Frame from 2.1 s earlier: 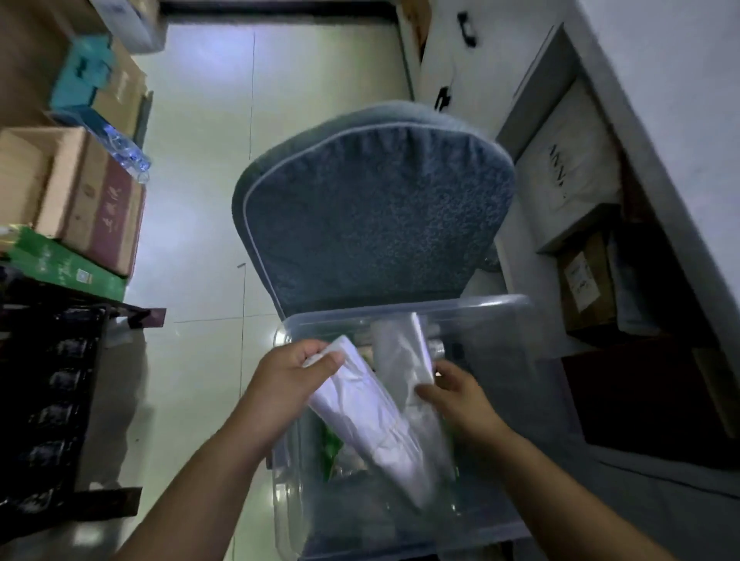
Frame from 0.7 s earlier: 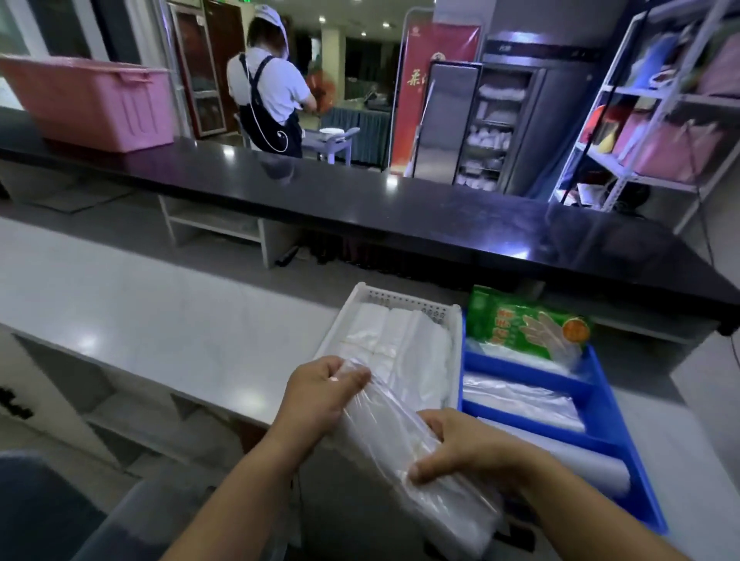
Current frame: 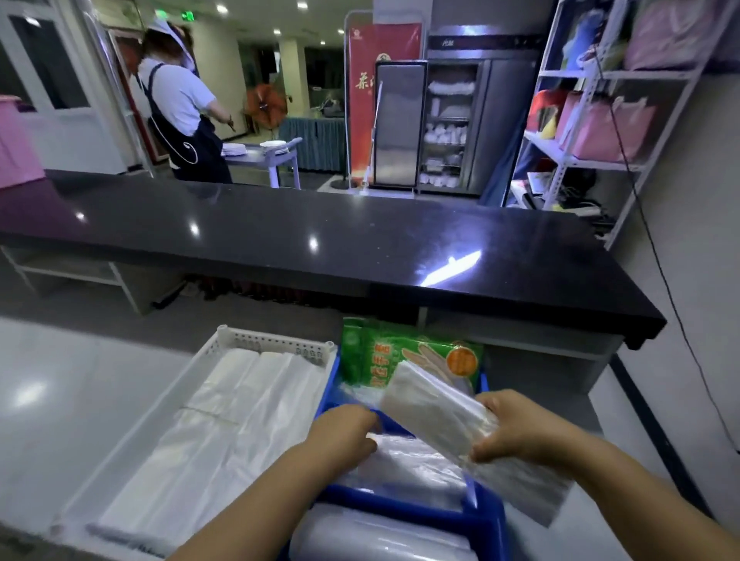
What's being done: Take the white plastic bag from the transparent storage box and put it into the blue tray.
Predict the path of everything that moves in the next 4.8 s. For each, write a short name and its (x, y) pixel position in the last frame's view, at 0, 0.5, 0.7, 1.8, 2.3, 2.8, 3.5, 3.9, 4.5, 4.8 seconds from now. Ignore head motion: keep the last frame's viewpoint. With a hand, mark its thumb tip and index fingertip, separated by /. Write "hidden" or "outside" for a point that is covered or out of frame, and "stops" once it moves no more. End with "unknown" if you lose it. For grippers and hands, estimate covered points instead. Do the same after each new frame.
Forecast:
white plastic bag bundle: (472, 440) (462, 431) (456, 417) (382, 450) (392, 445) (394, 448) (379, 447) (371, 452) (384, 464) (384, 464)
left hand: (372, 436)/(380, 425) (367, 469)/(374, 435) (369, 439)/(376, 431) (363, 465)/(367, 448) (358, 456)/(370, 415) (314, 484)/(325, 459) (346, 454)/(340, 444) (328, 434)/(336, 418) outside outside
right hand: (469, 462)/(462, 433) (466, 442)/(469, 420) (460, 428)/(458, 402) (393, 458)/(389, 435) (414, 431)/(413, 413) (436, 457)/(441, 438) (409, 460)/(410, 458) (407, 456)/(397, 443) outside outside

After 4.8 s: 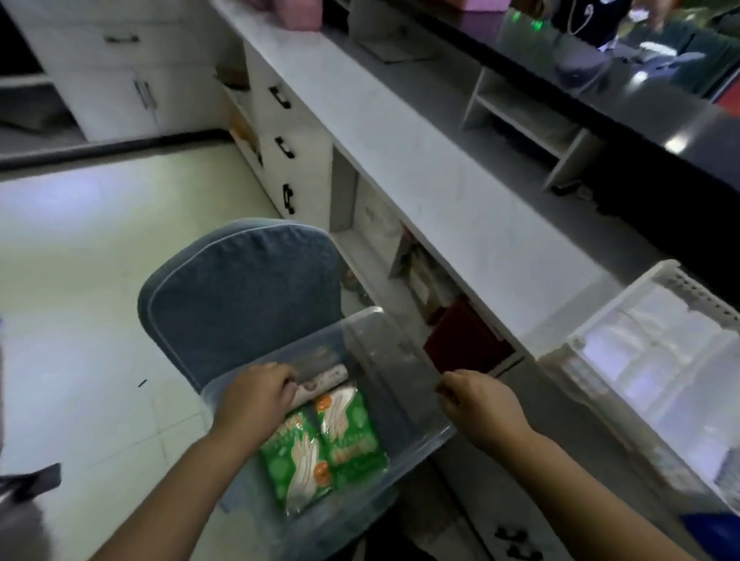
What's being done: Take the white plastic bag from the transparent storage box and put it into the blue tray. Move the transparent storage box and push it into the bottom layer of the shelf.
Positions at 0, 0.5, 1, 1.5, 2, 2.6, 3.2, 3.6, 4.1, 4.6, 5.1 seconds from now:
transparent storage box: (327, 428) (327, 428) (327, 428) (314, 422) (313, 435) outside outside outside outside outside outside
left hand: (294, 380)/(298, 376) (229, 435)/(236, 432) (253, 389)/(258, 388) (238, 363)/(248, 353) (286, 363)/(281, 358) outside/(292, 550) outside outside outside outside outside
right hand: (438, 388)/(433, 386) (350, 386)/(351, 388) (358, 373)/(364, 375) (375, 448)/(382, 439) (377, 488)/(373, 481) outside unknown

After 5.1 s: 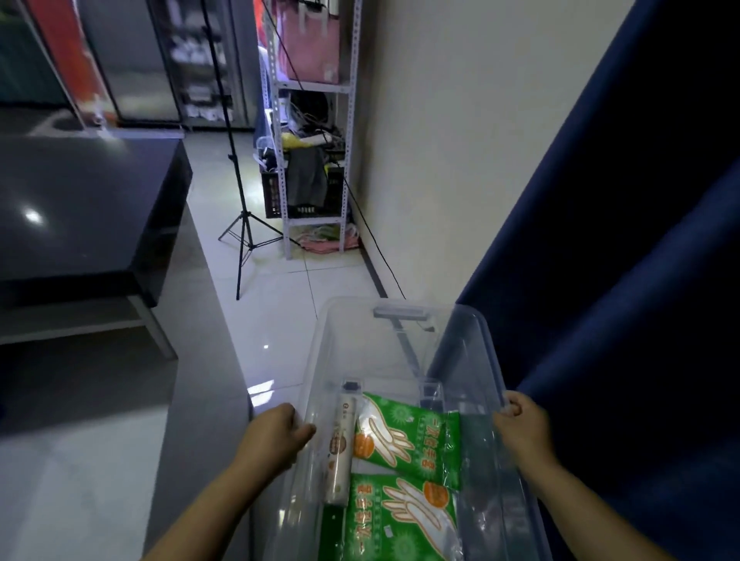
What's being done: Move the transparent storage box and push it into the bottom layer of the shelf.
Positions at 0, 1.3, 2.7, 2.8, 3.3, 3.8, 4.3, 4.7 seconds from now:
transparent storage box: (405, 445) (309, 230) (147, 161) (131, 156) (119, 135) (130, 111) (156, 102) (191, 117)
left hand: (313, 425)/(297, 433) (260, 218)/(257, 222) (90, 142)/(87, 144) (69, 137)/(66, 138) (61, 109)/(54, 108) (83, 85)/(76, 83) (125, 78)/(121, 80) (168, 94)/(164, 95)
right hand: (493, 422)/(494, 401) (337, 189)/(335, 186) (168, 127)/(166, 126) (154, 123)/(150, 122) (146, 110)/(143, 108) (155, 94)/(153, 91) (177, 90)/(175, 84) (210, 105)/(212, 104)

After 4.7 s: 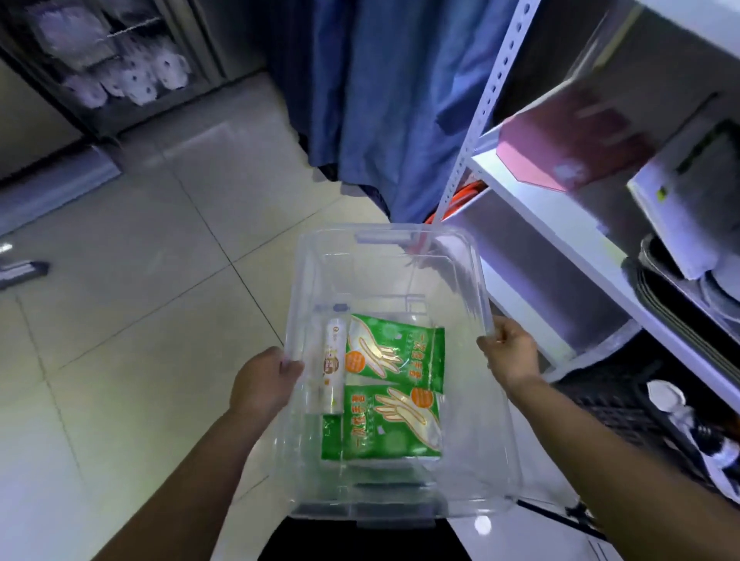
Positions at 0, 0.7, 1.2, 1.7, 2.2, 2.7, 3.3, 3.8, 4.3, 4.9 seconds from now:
transparent storage box: (393, 372) (384, 326) (386, 324) (383, 326) (383, 326) (383, 326) (383, 326) (383, 326) (383, 326) (404, 326)
transparent box lid: (595, 350) (595, 350) (595, 350) (595, 350) (595, 341) (508, 298) (421, 308) (384, 324) (390, 319) (407, 322)
left hand: (297, 361)/(288, 374) (335, 314)/(330, 321) (342, 326)/(341, 328) (391, 291)/(395, 291) (426, 288)/(431, 290) (456, 285)/(456, 287) (392, 304)/(392, 302) (344, 322)/(339, 323) (344, 330)/(339, 331) (380, 359)/(376, 364)
right hand: (483, 341)/(480, 326) (435, 308)/(439, 300) (438, 315)/(440, 306) (496, 317)/(492, 310) (623, 330)/(601, 335) (470, 320)/(475, 325) (458, 378)/(472, 386) (436, 369)/(443, 364) (433, 368)/(449, 370) (459, 368)/(470, 372)

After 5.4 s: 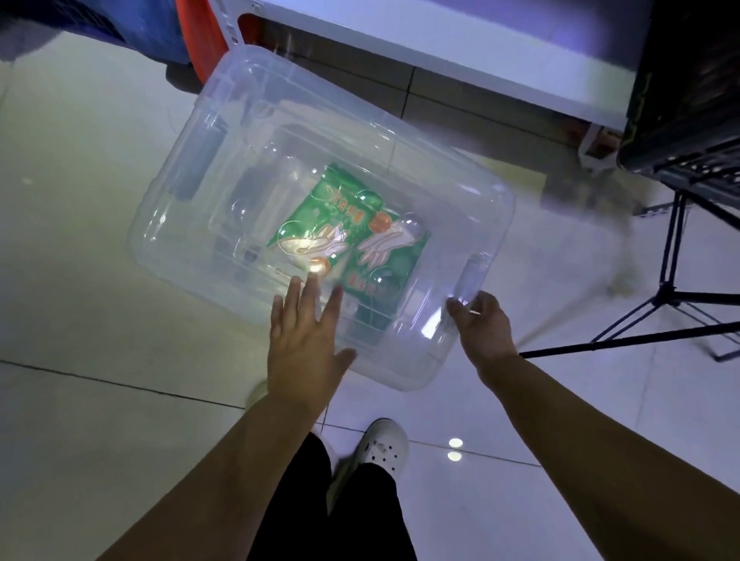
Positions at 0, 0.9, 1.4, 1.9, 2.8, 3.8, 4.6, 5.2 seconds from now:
transparent storage box: (326, 226) (341, 224) (367, 233) (360, 232) (417, 256) (538, 36) outside outside
transparent box lid: (324, 216) (341, 216) (361, 219) (349, 217) (432, 233) outside outside outside
left hand: (359, 342)/(336, 274) (392, 345)/(385, 279) (232, 188)/(178, 154) (220, 169)/(193, 164) (149, 123)/(120, 164) outside outside outside
right hand: (450, 297)/(460, 301) (476, 286)/(489, 302) (437, 257)/(444, 222) (472, 264)/(507, 252) (617, 302)/(613, 330) outside outside outside

